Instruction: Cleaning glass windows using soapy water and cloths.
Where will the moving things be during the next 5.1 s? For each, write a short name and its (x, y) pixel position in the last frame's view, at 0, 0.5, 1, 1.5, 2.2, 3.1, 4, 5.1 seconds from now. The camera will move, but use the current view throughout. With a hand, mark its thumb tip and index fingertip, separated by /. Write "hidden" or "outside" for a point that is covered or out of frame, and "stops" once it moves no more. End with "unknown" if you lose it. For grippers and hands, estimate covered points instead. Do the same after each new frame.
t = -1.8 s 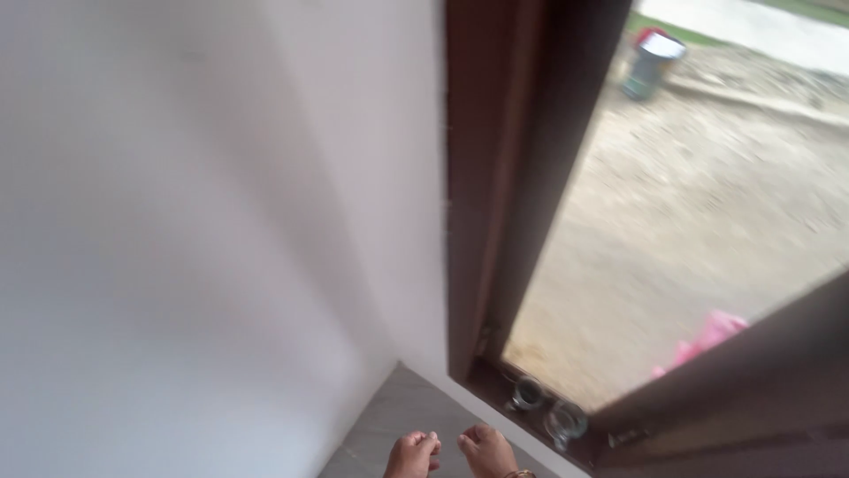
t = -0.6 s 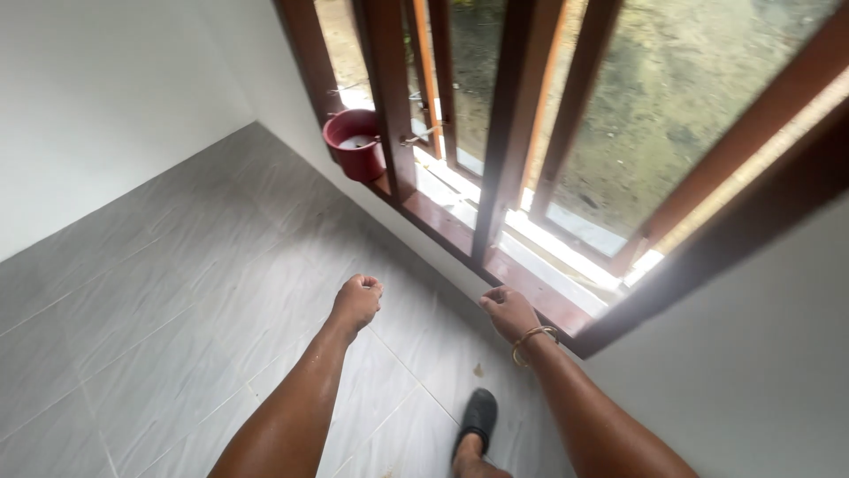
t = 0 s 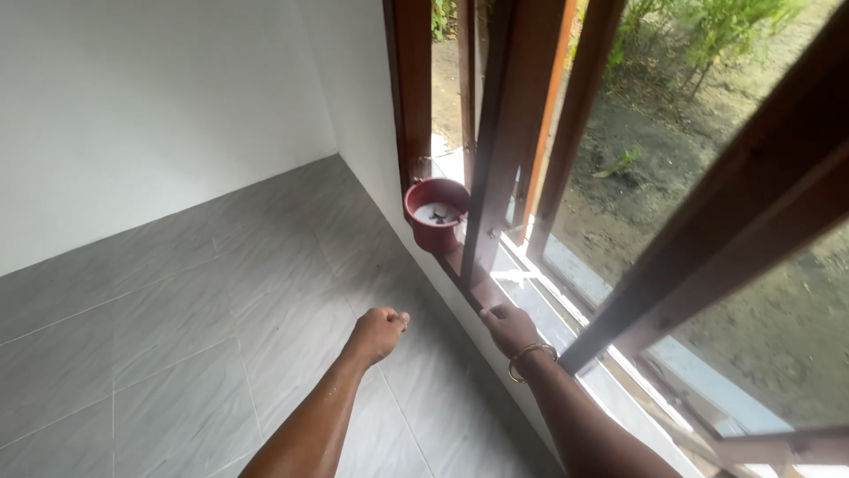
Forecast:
yellow and dark gray cloth: (440, 216) (440, 216) (440, 216) (440, 216) (480, 196) (488, 189) stops
left hand: (406, 313)/(400, 329) (411, 245)/(410, 246) (433, 197)/(432, 198) (454, 201)/(452, 203) (443, 219)/(444, 218) (464, 199)/(471, 198) (481, 201)/(477, 198) (470, 188)/(482, 202)
right hand: (485, 309)/(489, 316) (476, 239)/(484, 233) (474, 201)/(482, 199) (470, 220)/(478, 219) (464, 219)/(468, 219) (483, 210)/(487, 209) (476, 208)/(476, 203) (489, 194)/(491, 197)

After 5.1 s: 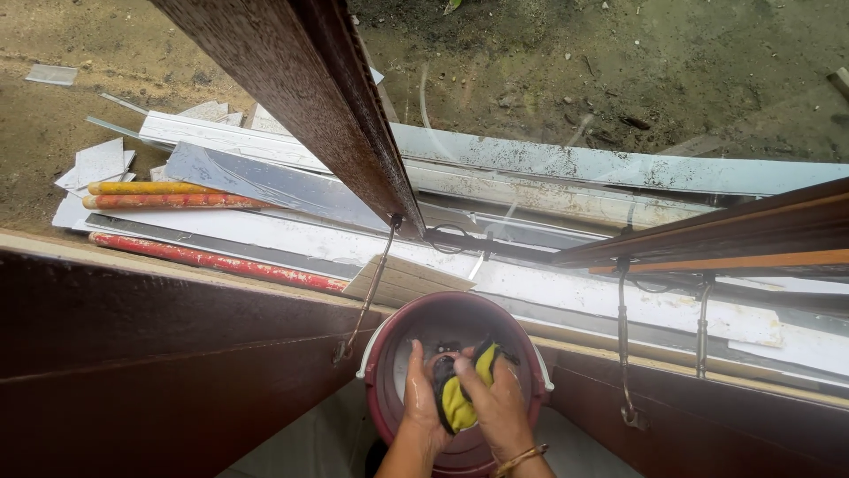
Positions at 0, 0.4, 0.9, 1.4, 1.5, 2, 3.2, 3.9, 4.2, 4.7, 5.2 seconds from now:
yellow and dark gray cloth: (462, 392) (463, 392) (469, 366) (480, 347) (471, 349) (450, 385) (441, 360) (461, 410) (453, 392) (470, 418) (469, 394)
left hand: (418, 342)/(455, 354) (436, 353)/(454, 363) (455, 349)/(445, 347) (451, 351)/(436, 343) (446, 342)/(439, 342) (440, 331)/(466, 336) (425, 352)/(420, 348) (442, 331)/(464, 340) (440, 343)/(475, 355) (452, 367)/(484, 385) (452, 366)/(461, 367)
right hand: (468, 368)/(468, 354) (454, 380)/(467, 367) (493, 318)/(496, 332) (482, 346)/(492, 336) (477, 344)/(479, 335) (474, 357)/(481, 343) (461, 357)/(468, 342) (450, 379)/(446, 401) (472, 350)/(479, 355) (491, 370)/(479, 372) (455, 384)/(469, 389)

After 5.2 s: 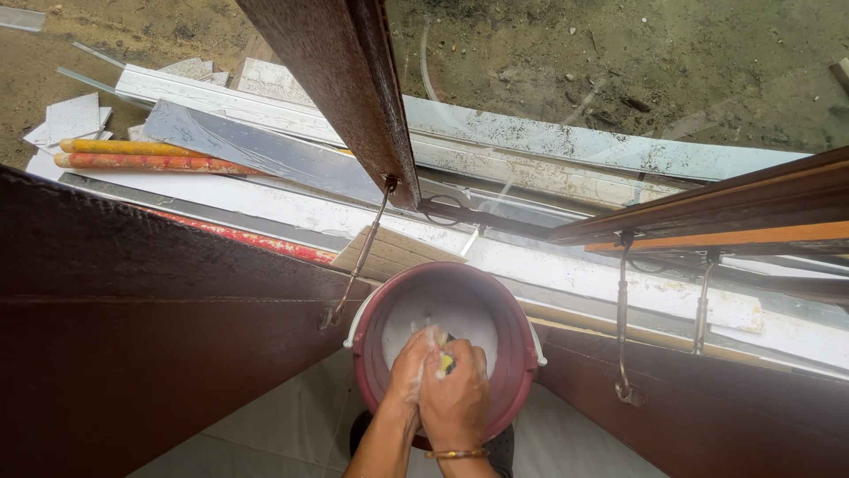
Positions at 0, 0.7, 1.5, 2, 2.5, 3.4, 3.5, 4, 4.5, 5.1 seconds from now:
yellow and dark gray cloth: (444, 357) (436, 365) (481, 439) outside outside outside outside (606, 456) (614, 423) (640, 424)
left hand: (428, 333)/(437, 334) (436, 349)/(426, 344) (420, 453)/(382, 410) outside/(590, 445) outside/(637, 366) outside/(826, 448) outside (655, 345)/(616, 336) (670, 308)/(627, 334) (683, 293)/(638, 330)
right hand: (430, 347)/(444, 352) (454, 326)/(467, 307) (544, 445)/(538, 415) outside/(632, 431) outside/(699, 390) outside outside outside (550, 429)/(576, 407) outside/(603, 401)

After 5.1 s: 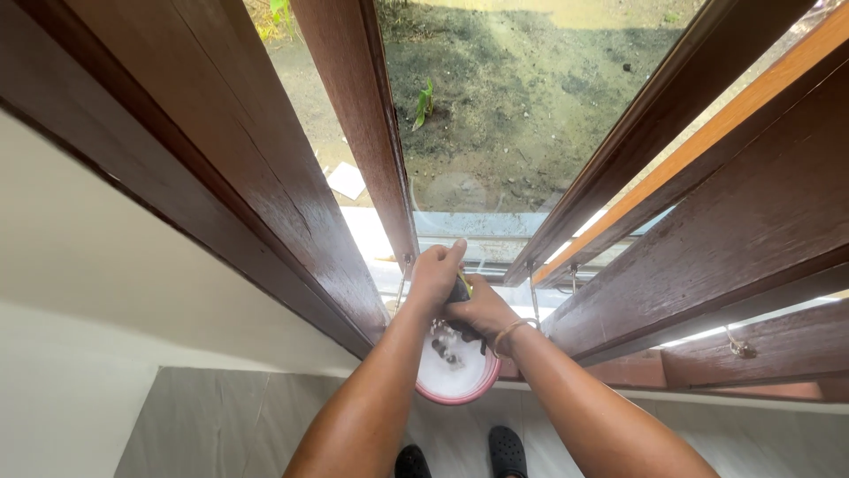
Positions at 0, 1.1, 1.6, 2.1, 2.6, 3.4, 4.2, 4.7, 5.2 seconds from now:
yellow and dark gray cloth: (460, 292) (559, 262) (728, 369) (677, 363) (754, 341) (726, 237) (732, 192) (725, 184) (796, 206)
left hand: (458, 242)/(458, 266) (556, 261)/(557, 266) (707, 321)/(661, 338) (824, 323)/(782, 329) (631, 274)/(679, 327) (678, 193)/(660, 190) (678, 154)/(669, 112) (687, 117)/(670, 120) (792, 130)/(775, 150)
right hand: (438, 312)/(450, 291) (584, 273)/(566, 266) (802, 359)/(778, 335) (724, 372)/(715, 336) (828, 305)/(819, 269) (842, 202)/(824, 192) (814, 194)/(816, 156) (812, 169)/(796, 172) outside/(818, 160)

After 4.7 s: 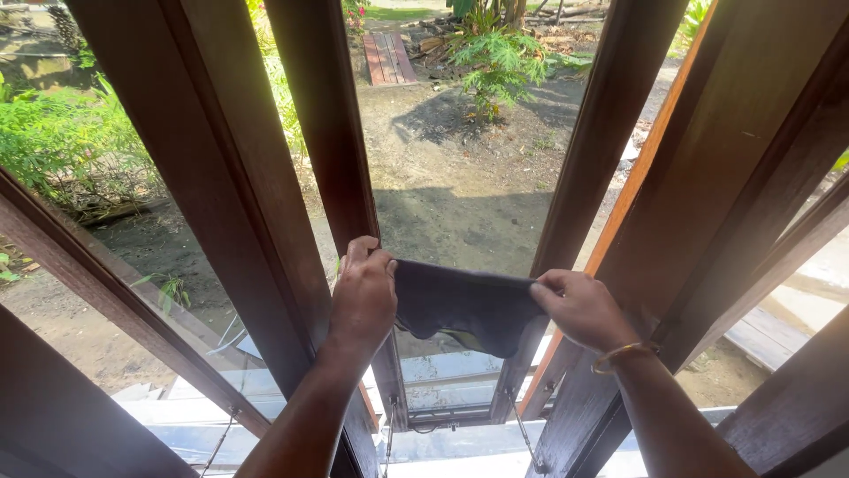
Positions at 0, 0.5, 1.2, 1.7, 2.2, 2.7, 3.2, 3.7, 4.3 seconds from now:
yellow and dark gray cloth: (462, 307) (528, 319) (523, 259) (580, 159) (542, 112) outside outside outside outside
left hand: (395, 261)/(393, 263) (499, 261)/(503, 275) (531, 215)/(532, 213) (551, 133)/(553, 112) (483, 128)/(489, 67) (483, 72)/(460, 6) outside outside outside
right hand: (535, 289)/(536, 291) (556, 266)/(542, 280) (561, 241)/(582, 213) (497, 193)/(551, 140) (482, 137)/(504, 71) outside outside outside outside

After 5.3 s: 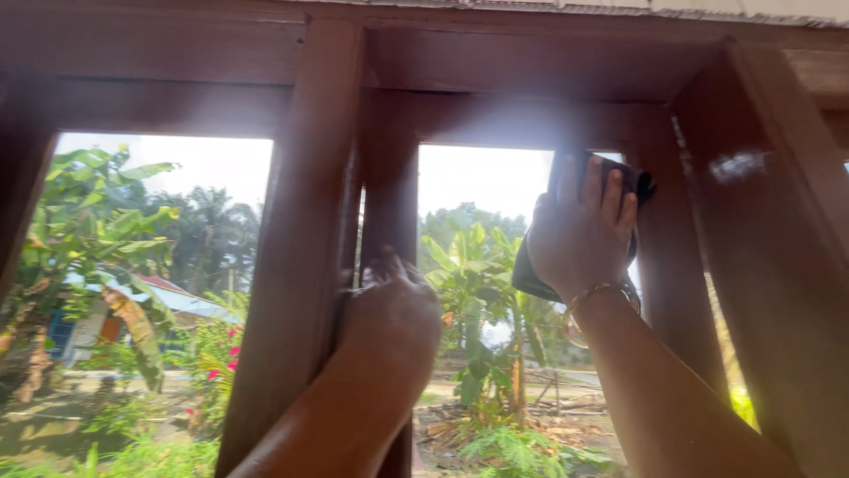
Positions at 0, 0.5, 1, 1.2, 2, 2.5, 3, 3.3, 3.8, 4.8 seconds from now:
yellow and dark gray cloth: (581, 223) (457, 211) (555, 227) (470, 220) (492, 237) (456, 263) (470, 264) (390, 263) outside (415, 384)
left hand: (406, 305)/(389, 251) (384, 302)/(377, 254) (381, 302)/(367, 253) (396, 313)/(387, 275) (341, 321)/(327, 272) (312, 333)/(310, 291) (326, 321)/(312, 262) (316, 342)/(325, 264) (318, 346)/(313, 280) (271, 363)/(270, 335)
right hand: (543, 203)/(567, 155) (424, 203)/(431, 150) (516, 211)/(538, 164) (437, 207)/(452, 160) (456, 219)/(476, 172) (417, 260)/(423, 203) (430, 253)/(444, 204) (337, 271)/(351, 208) outside/(327, 448) (359, 392)/(382, 319)

